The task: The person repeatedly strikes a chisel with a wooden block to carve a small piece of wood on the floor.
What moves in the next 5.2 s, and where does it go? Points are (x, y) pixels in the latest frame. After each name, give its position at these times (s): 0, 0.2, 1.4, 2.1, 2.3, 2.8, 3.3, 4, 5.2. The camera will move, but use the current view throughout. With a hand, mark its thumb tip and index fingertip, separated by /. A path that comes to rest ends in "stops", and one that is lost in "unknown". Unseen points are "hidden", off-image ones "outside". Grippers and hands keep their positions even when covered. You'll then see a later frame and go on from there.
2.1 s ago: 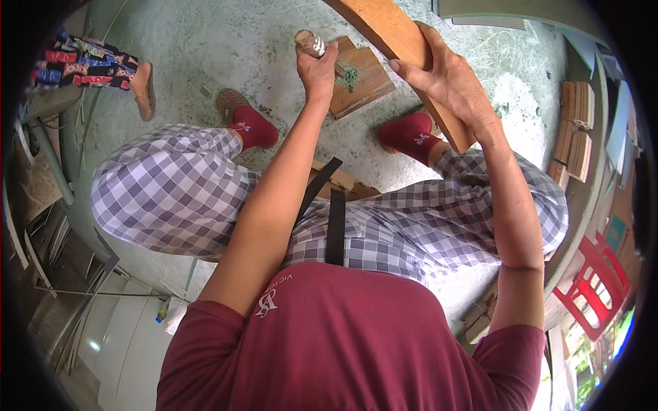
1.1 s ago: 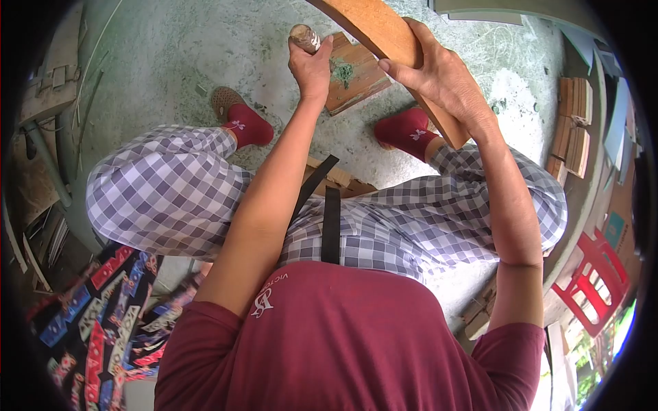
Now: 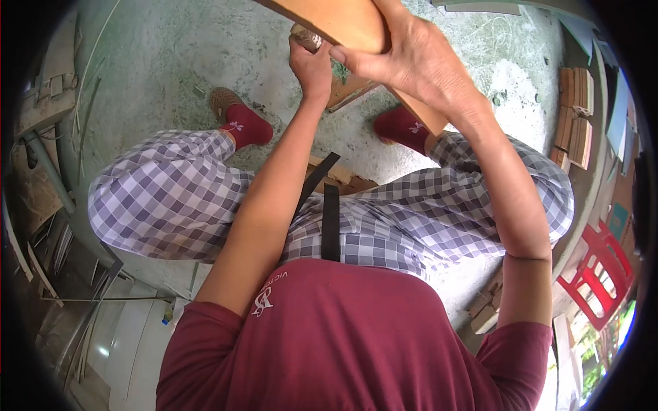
chisel with white-taped wooden handle: (311, 43) (308, 43) (282, 48) (278, 45) (285, 49) (289, 46) (290, 46) hidden (289, 50)
long curved wooden block: (355, 29) (346, 35) (355, 34) (380, 19) (375, 21) (369, 23) (364, 26) (319, 40) (306, 32)
left hand: (331, 35)/(311, 29) (330, 34)/(312, 30) (297, 35)/(279, 30) (288, 34)/(271, 38) (296, 39)/(281, 42) (302, 35)/(282, 37) (305, 36)/(284, 37) (317, 37)/(293, 28) (312, 37)/(288, 32)
right hand: (341, 61)/(361, 4) (353, 67)/(365, 16) (353, 62)/(372, 17) (364, 43)/(395, 7) (362, 46)/(391, 10) unknown

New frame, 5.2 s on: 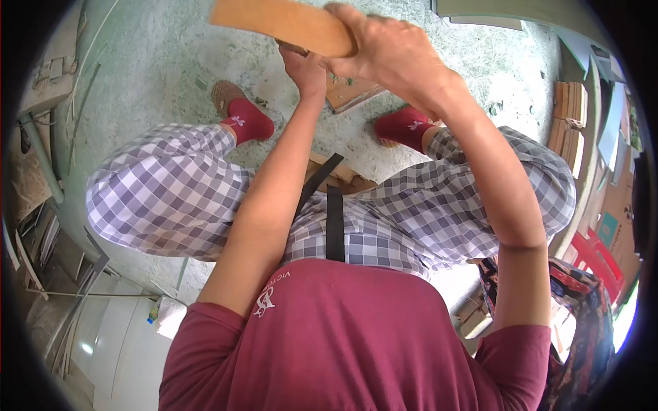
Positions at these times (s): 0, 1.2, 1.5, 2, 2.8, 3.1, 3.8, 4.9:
chisel with white-taped wooden handle: (297, 49) (306, 44) (305, 45) (307, 45) (304, 46) (300, 49) (295, 51) (312, 50)
long curved wooden block: (324, 33) (387, 30) (381, 33) (371, 26) (341, 25) (338, 32) (336, 47) (400, 26)
left hand: (321, 38)/(298, 31) (321, 41)/(302, 38) (319, 41)/(301, 39) (321, 40)/(303, 38) (325, 40)/(311, 38) (320, 43)/(303, 41) (316, 41)/(298, 38) (331, 46)/(316, 46)
right hand: (332, 64)/(338, 18) (375, 53)/(402, 15) (368, 58)/(392, 21) (355, 50)/(378, 2) (342, 59)/(350, 16) (345, 64)/(348, 21) (330, 78)/(348, 31) (381, 13)/(410, 14)

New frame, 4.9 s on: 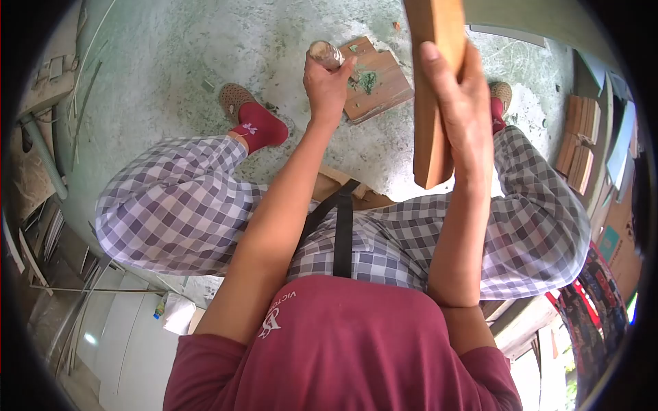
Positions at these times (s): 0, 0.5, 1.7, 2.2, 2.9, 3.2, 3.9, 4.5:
chisel with white-taped wooden handle: (331, 60) (348, 66) (362, 88) (367, 98) (347, 42) (315, 39) (332, 47) (343, 45)
long curved wooden block: (437, 57) (478, 87) (453, 81) (421, 76) (426, 62) (427, 41) outside (387, 27)
left hand: (351, 57)/(335, 56) (363, 73)/(355, 60) (378, 102)/(376, 81) (384, 100)/(369, 84) (366, 45)/(349, 33) (333, 35)/(314, 31) (348, 52)/(335, 32) (354, 52)/(347, 32)
right hand: (423, 45)/(444, 38) (486, 79)/(482, 72) (447, 84)/(457, 72) (397, 96)/(440, 63) (408, 87)/(440, 72) (381, 102)/(467, 14) (386, 28)/outside (418, 71)/(427, 30)

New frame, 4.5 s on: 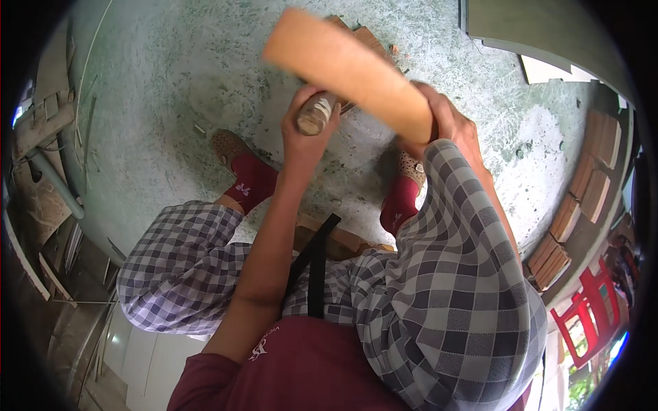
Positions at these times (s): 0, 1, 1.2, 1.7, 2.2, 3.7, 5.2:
chisel with white-taped wooden handle: (320, 108) (320, 102) (320, 99) (336, 77) hidden (318, 100) (305, 67)
long curved wooden block: (370, 82) (328, 174) (338, 139) (334, 118) (324, 138) (385, 66) (360, 25)
left hand: (335, 113)/(323, 91) (333, 109)/(321, 88) (332, 108)/(322, 85) (330, 106)/(322, 84) (325, 121)/(319, 104) (336, 102)/(324, 86) (328, 60)/(322, 57)
right hand: (409, 138)/(422, 83) (381, 191)/(347, 151) (384, 162)/(354, 129) (377, 158)/(361, 98) (385, 164)/(350, 103) (398, 131)/(418, 75) (401, 74)/outside

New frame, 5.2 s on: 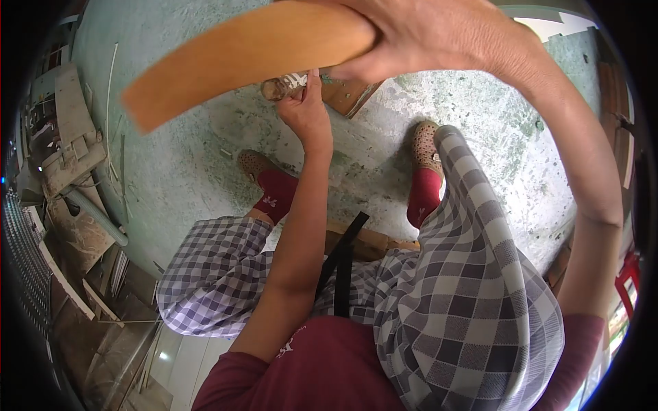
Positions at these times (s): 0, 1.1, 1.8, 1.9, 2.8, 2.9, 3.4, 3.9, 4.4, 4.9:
chisel with white-taped wooden handle: (294, 83) (271, 92) (288, 69) (295, 71) (320, 38) (319, 36) (325, 41) (279, 64) (299, 44) (313, 37)
long curved wooden block: (303, 39) (291, 57) (446, 54) (446, 55) (429, 31) (414, 29) (382, 37) (450, 57) (431, 57) (432, 58)
left hand: (313, 72)/(307, 70) (283, 76)/(271, 75) (304, 67)/(293, 53) (312, 70)/(299, 55) (341, 43)/(335, 37) (340, 42)/(333, 36) (344, 43)/(338, 39) (289, 46)/(280, 51) (314, 33)/(304, 33) (333, 26)/(324, 29)
right hand: (354, 71)/(317, 6) (332, 88)/(304, 36) (444, 93)/(461, 50) (444, 93)/(460, 49) (414, 71)/outside (390, 66)/outside (383, 76)/(394, 16) (442, 78)/(460, 51) (430, 86)/(446, 57) (431, 87)/(449, 53)

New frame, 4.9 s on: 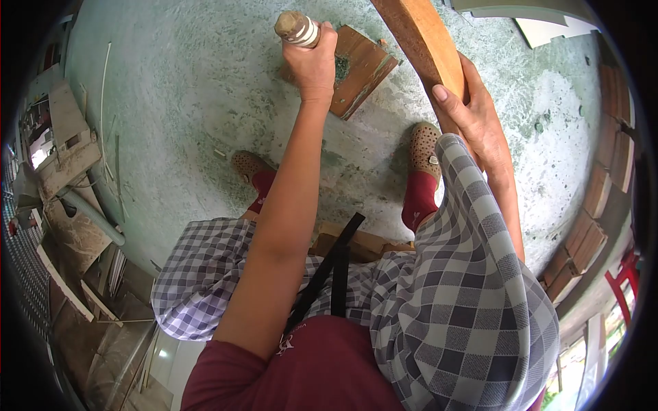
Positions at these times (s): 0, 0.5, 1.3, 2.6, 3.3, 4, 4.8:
chisel with white-taped wooden handle: (307, 36) (320, 34) (374, 26) (280, 68) (284, 55) (304, 62) hidden
long curved wooden block: (433, 60) (401, 51) (449, 49) (456, 59) (458, 59) (451, 63) (332, 69)
left hand: (329, 24)/(319, 28) (343, 24)/(336, 20) (389, 33)/(371, 20) (300, 59)/(283, 56) (305, 46)/(288, 40) (331, 53)/(312, 47) (313, 79)/(316, 58)
right hand: (431, 91)/(450, 54) (397, 99)/(420, 33) (437, 93)/(467, 44) (448, 102)/(477, 76) (450, 103)/(480, 76) (443, 107)/(475, 79) (395, 150)/(421, 51)

